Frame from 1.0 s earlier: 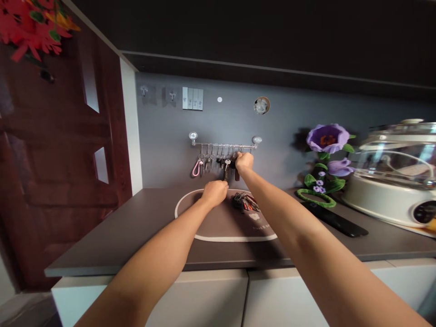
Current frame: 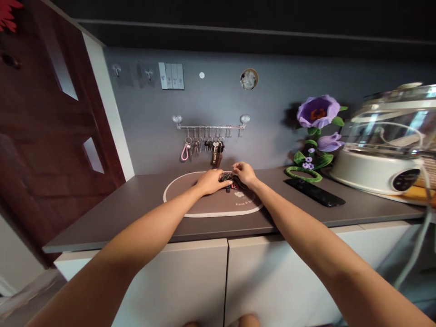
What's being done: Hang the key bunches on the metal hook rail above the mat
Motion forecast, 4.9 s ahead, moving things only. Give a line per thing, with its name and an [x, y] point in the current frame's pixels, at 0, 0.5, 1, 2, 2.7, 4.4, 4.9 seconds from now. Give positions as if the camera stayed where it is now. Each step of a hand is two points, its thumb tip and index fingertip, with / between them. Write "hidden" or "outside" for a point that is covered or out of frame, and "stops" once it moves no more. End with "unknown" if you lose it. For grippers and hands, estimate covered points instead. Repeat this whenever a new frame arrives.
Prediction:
key bunch with large black fob and red tag: [230, 181] [228, 181] [225, 179] [216, 164] [221, 162] [229, 152] [230, 149]
left hand: [231, 182]/[225, 177] [229, 187]/[222, 185] [217, 170]/[216, 173] [202, 151]/[203, 156] [202, 153]/[205, 156] [221, 177]/[220, 180] [220, 177]/[219, 180]
right hand: [234, 169]/[232, 168] [233, 169]/[230, 168] [231, 169]/[229, 167] [225, 162]/[223, 165] [230, 156]/[230, 158] [234, 137]/[235, 143] [234, 133]/[235, 140]

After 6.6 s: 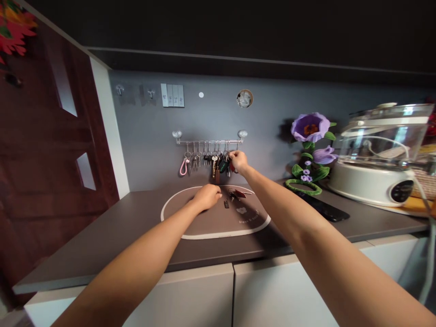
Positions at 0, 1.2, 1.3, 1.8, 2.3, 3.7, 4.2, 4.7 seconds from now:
small key bunch with dark tag: [230, 200] [223, 198] [222, 197] [220, 188] [220, 186] [235, 181] [242, 168] [236, 157]
left hand: [221, 195]/[221, 197] [220, 195]/[221, 199] [219, 193]/[220, 196] [215, 182]/[213, 180] [209, 175]/[209, 174] [225, 194]/[226, 194] [222, 194]/[222, 196] [222, 195]/[222, 197]
right hand: [230, 154]/[228, 156] [236, 183]/[231, 180] [234, 183]/[230, 181] [226, 184]/[224, 184] [221, 184]/[222, 185] [235, 171]/[235, 173] [241, 154]/[239, 155] [236, 147]/[233, 149]

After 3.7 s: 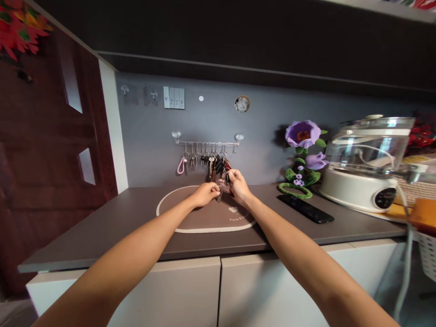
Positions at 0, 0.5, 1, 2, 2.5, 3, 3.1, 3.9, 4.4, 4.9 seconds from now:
small key bunch with dark tag: [227, 180] [235, 168] [231, 159] [227, 164] stops
key bunch with red fob: [233, 193] [233, 193] [233, 193] [233, 193] [233, 193] [231, 193] [230, 192] [222, 191] [221, 190] [218, 189]
left hand: [219, 193]/[220, 193] [216, 193]/[216, 195] [216, 194]/[216, 196] [216, 195]/[216, 196] [214, 194]/[216, 192] [214, 194]/[216, 191] [214, 194]/[216, 190] [216, 190]/[216, 192] [214, 184]/[214, 187] [217, 183]/[216, 185]
right hand: [229, 171]/[229, 173] [236, 156]/[234, 157] [232, 149]/[229, 150] [234, 160]/[232, 162] [232, 181]/[231, 181] [229, 193]/[228, 193] [230, 191]/[228, 191] [222, 187]/[222, 184] stops

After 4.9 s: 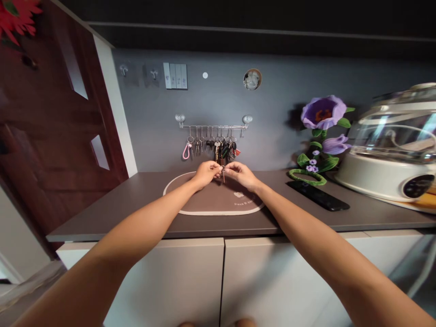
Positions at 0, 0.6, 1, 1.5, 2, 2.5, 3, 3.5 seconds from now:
key bunch with red fob: [223, 174] [232, 168] [244, 148] [242, 144] stops
left hand: [223, 168]/[222, 170] [224, 171]/[225, 171] [224, 178]/[225, 182] [224, 180]/[224, 183] [222, 181]/[224, 173] [208, 184]/[193, 152] [205, 195]/[188, 161] [196, 158]/[182, 146]
right hand: [226, 170]/[226, 170] [233, 163]/[235, 166] [245, 141]/[247, 144] [245, 136]/[245, 139] [249, 149]/[250, 147] [227, 184]/[239, 157] [226, 189]/[239, 159] [241, 151]/[250, 146]

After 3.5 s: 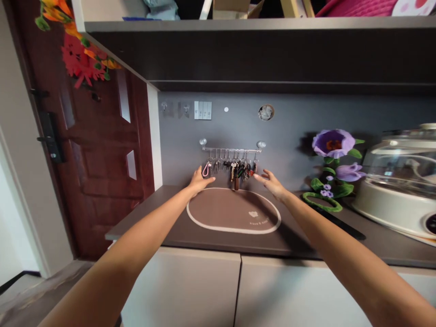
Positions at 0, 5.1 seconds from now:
key bunch with pink loop strap: [206, 169] [218, 186]
key bunch with large black fob and red tag: [243, 171] [243, 194]
key bunch with red fob: [253, 170] [250, 191]
silver key bunch: [217, 165] [224, 182]
left hand: [214, 178]/[202, 166] [218, 174]/[222, 177]
right hand: [255, 174]/[262, 169] [249, 180]/[245, 181]

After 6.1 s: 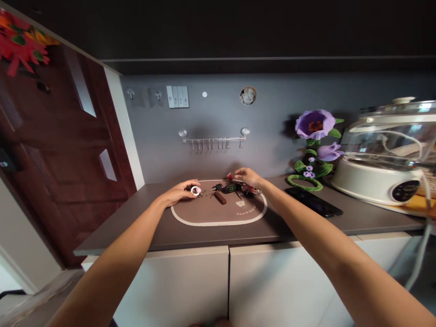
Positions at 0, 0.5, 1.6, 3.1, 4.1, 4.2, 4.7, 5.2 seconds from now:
small metal key bunch: hidden hidden hidden [190, 180] [167, 188] [167, 188] [172, 183] [190, 181]
left hand: [196, 195]/[200, 185] [197, 189]/[201, 187] [189, 147]/[182, 171] [187, 179]/[189, 181] [163, 190]/[169, 188] [163, 190]/[169, 189] [171, 179]/[174, 178] [189, 178]/[189, 175]
right hand: [234, 177]/[234, 174] [241, 201]/[229, 190] [233, 150]/[235, 173] [199, 180]/[198, 182] [198, 182]/[197, 186] [199, 183]/[197, 186] [198, 183]/[196, 186] [193, 180]/[193, 178]

